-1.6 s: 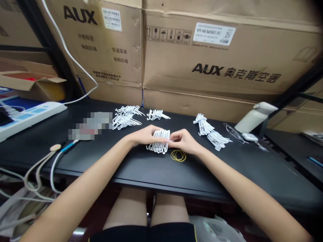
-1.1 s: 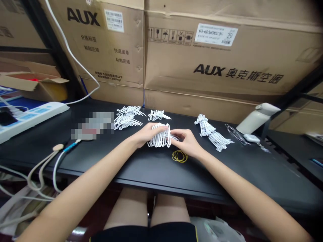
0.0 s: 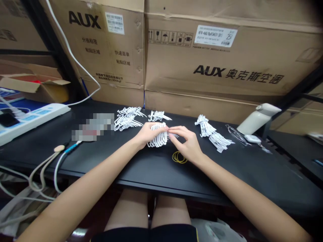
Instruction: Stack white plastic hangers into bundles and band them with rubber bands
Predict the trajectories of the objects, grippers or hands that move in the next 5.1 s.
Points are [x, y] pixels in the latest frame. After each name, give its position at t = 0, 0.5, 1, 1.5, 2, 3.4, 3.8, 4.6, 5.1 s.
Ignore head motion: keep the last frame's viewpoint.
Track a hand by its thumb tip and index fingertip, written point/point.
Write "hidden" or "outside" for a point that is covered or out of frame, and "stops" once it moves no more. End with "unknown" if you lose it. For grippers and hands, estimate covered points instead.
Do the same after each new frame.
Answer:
bundle of white plastic hangers: [159, 136] [166, 135] [166, 135] [169, 137] [187, 122] [171, 138] [166, 136] stops
left hand: [169, 128]/[168, 129] [165, 123]/[165, 127] [163, 122]/[167, 127] [162, 123]/[171, 128] [167, 118]/[170, 122] [175, 126]/[179, 124] [170, 123]/[174, 122] [159, 123]/[168, 120] [158, 126]/[165, 123]
right hand: [171, 136]/[167, 132] [162, 147]/[160, 125] [164, 148]/[158, 129] [163, 140]/[161, 132] [190, 116]/[188, 116] [176, 126]/[175, 137] [176, 132]/[173, 124] [178, 128]/[172, 125] [170, 136]/[170, 121]

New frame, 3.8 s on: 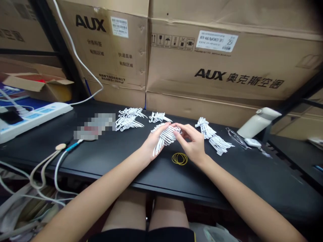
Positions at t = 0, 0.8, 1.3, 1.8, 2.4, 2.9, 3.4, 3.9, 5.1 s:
bundle of white plastic hangers: [166, 137] [165, 137] [164, 137] [159, 133] [162, 132] [180, 123] [182, 127] [168, 126] [167, 136]
left hand: [171, 124]/[174, 123] [160, 124]/[169, 121] [158, 128]/[166, 124] [155, 123]/[164, 121] [156, 123]/[165, 123] [165, 121]/[182, 128] [183, 135]/[168, 122] [174, 125]/[174, 123] [168, 123]/[172, 128]
right hand: [176, 134]/[174, 126] [179, 130]/[173, 127] [170, 138]/[170, 123] [173, 145]/[159, 132] [168, 142]/[163, 129] [181, 127]/[178, 124] [188, 122]/[180, 129] [172, 133]/[165, 128] [173, 133]/[177, 131]

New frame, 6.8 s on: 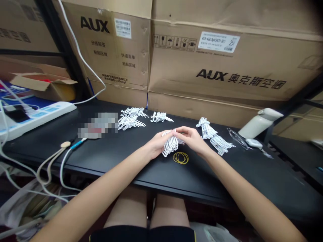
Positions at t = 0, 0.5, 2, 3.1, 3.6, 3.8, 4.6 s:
bundle of white plastic hangers: [171, 143] [168, 137] [162, 128] [170, 135] [165, 127] [164, 127] [162, 130]
yellow rubber band: hidden hidden [178, 149] [174, 128] [170, 129] stops
left hand: [175, 132]/[179, 131] [173, 127]/[172, 125] [167, 118]/[169, 119] [175, 124]/[177, 123] [170, 119]/[168, 116] [169, 118]/[165, 115] [170, 122]/[165, 116]
right hand: [174, 133]/[173, 133] [176, 133]/[176, 124] [178, 145]/[178, 146] [174, 134]/[175, 127] [172, 131]/[176, 133] [171, 136]/[171, 135] [171, 137]/[171, 138]

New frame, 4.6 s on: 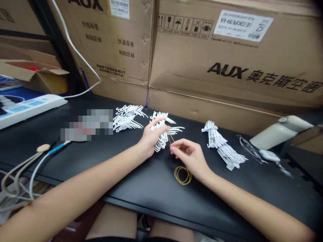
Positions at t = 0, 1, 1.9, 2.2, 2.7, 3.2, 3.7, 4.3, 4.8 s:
bundle of white plastic hangers: [162, 136] [166, 139] [168, 141] [171, 144] [174, 146] [176, 149] [177, 142] stops
yellow rubber band: [171, 140] [172, 141] [183, 152] [188, 149] [183, 143] [191, 137] [193, 139] [176, 137] hidden
left hand: [171, 128]/[167, 119] [174, 128]/[171, 124] [183, 133]/[180, 126] [186, 139]/[184, 132] [187, 141]/[185, 134] [186, 151]/[187, 139] [188, 154]/[187, 129] [179, 153]/[178, 146] [179, 153]/[181, 145]
right hand: [172, 148]/[171, 148] [175, 150]/[172, 149] [192, 158]/[189, 160] [198, 142]/[195, 148] [190, 129]/[197, 138] [201, 126]/[203, 120] [198, 123]/[188, 129] [175, 152]/[172, 132] [176, 147]/[172, 145]

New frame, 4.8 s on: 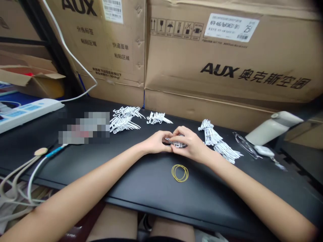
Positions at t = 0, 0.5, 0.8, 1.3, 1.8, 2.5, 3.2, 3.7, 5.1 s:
bundle of white plastic hangers: [175, 142] [180, 139] [176, 132] [176, 132] [176, 137] [176, 136] [174, 133] [179, 133] [174, 132]
left hand: [175, 152]/[177, 143] [178, 148]/[181, 136] [177, 137]/[179, 135] [179, 138]/[179, 136] [180, 142]/[180, 140] [179, 143]/[181, 140] [178, 140]/[179, 137] [176, 142]/[178, 137] [167, 136]/[171, 134]
right hand: [172, 146]/[169, 144] [188, 137]/[185, 126] [186, 133]/[182, 130] [183, 134]/[183, 137] [180, 138]/[177, 137] [181, 135]/[179, 136] [180, 135]/[176, 137] [195, 117]/[193, 123] [187, 133]/[188, 135]

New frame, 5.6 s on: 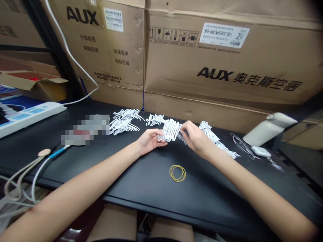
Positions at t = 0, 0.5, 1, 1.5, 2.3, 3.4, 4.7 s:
yellow rubber band: hidden hidden hidden hidden [175, 128] [171, 133] [171, 136]
left hand: [163, 135]/[165, 134] [164, 135]/[167, 134] [166, 140]/[172, 137] [163, 138]/[168, 136] [173, 141]/[174, 132] [178, 147]/[176, 140] [177, 143]/[178, 142]
right hand: [183, 132]/[180, 135] [181, 132]/[180, 130] [184, 138]/[184, 140] [183, 135]/[182, 136] [181, 129]/[183, 122] [180, 135]/[177, 135] [183, 126]/[180, 124]

